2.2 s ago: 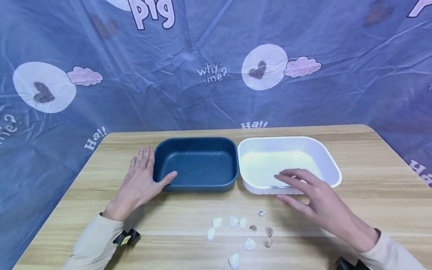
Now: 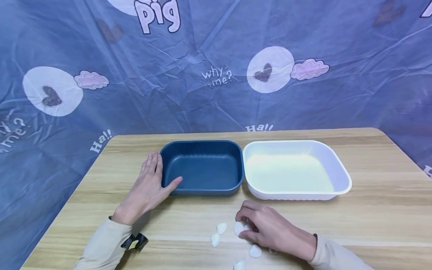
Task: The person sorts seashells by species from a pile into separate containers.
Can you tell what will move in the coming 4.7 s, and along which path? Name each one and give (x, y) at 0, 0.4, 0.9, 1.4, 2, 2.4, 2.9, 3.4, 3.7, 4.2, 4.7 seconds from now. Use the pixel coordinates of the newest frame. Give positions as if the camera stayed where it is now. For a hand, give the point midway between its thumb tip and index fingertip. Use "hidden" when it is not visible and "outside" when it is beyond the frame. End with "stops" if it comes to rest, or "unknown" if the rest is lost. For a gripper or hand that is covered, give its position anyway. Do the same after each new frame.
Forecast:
white seashell: (239, 228) (233, 224) (215, 193) (204, 174) (198, 174) stops
right hand: (243, 233) (236, 228) (220, 197) (208, 177) (203, 177) (215, 175) (247, 223) (257, 254) (257, 256) (251, 260) (253, 261)

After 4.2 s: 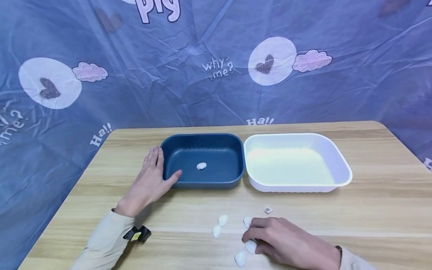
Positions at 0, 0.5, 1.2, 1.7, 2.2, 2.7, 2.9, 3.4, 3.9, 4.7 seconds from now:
white seashell: (251, 246) (251, 245) (250, 241) (244, 231) (226, 191) (217, 166) (209, 165) (210, 161) (209, 166) (209, 166)
right hand: (253, 251) (255, 252) (255, 247) (250, 236) (231, 196) (222, 170) (213, 168) stops

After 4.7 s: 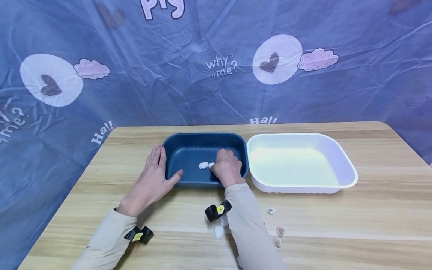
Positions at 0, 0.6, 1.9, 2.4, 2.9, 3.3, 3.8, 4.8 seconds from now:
white seashell: (224, 221) (224, 221) (225, 220) (230, 219) (230, 217) (229, 217) (230, 217) (195, 168)
right hand: (219, 168) (224, 156) (228, 225) (235, 224) (234, 220) (234, 221) (237, 219) (199, 170)

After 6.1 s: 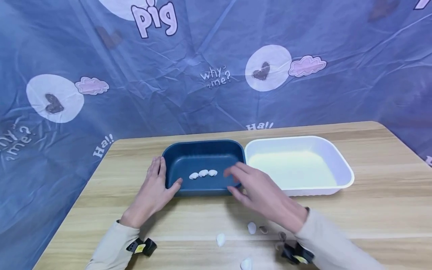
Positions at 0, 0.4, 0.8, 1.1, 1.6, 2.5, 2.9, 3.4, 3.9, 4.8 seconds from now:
white seashell: (252, 228) (252, 228) (252, 228) (252, 227) (250, 222) (251, 224) (244, 214) (226, 178) (222, 177) (217, 176)
right hand: (230, 183) (257, 216) (257, 229) (258, 232) (256, 226) (256, 227) (249, 217) (231, 181) (223, 177) (226, 179)

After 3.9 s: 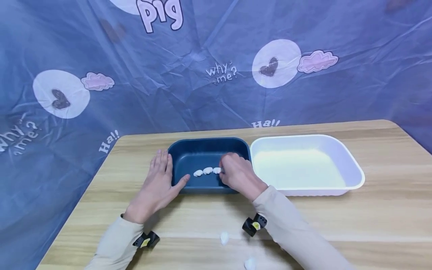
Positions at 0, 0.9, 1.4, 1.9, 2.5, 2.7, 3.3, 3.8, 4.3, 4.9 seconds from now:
white seashell: (250, 264) (250, 264) (250, 264) (250, 264) (250, 264) (250, 264) (250, 264) (249, 264) (244, 244) (247, 246)
left hand: (182, 166) (191, 164) unknown
right hand: (228, 175) (231, 177) (230, 177) (225, 170) (245, 218) (249, 241) (245, 258) outside (248, 246) (252, 254)

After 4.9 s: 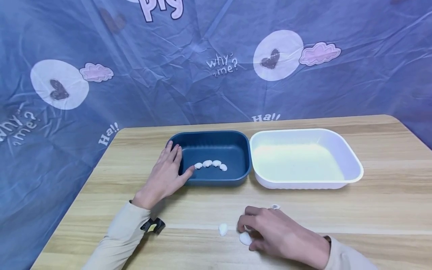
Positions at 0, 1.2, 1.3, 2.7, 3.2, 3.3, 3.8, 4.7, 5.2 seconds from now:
white seashell: (246, 238) (240, 229) (238, 219) (194, 173) stops
right hand: (251, 246) (243, 233) (240, 225) (198, 174) (196, 174) (194, 170) (216, 176) (230, 231) (227, 237)

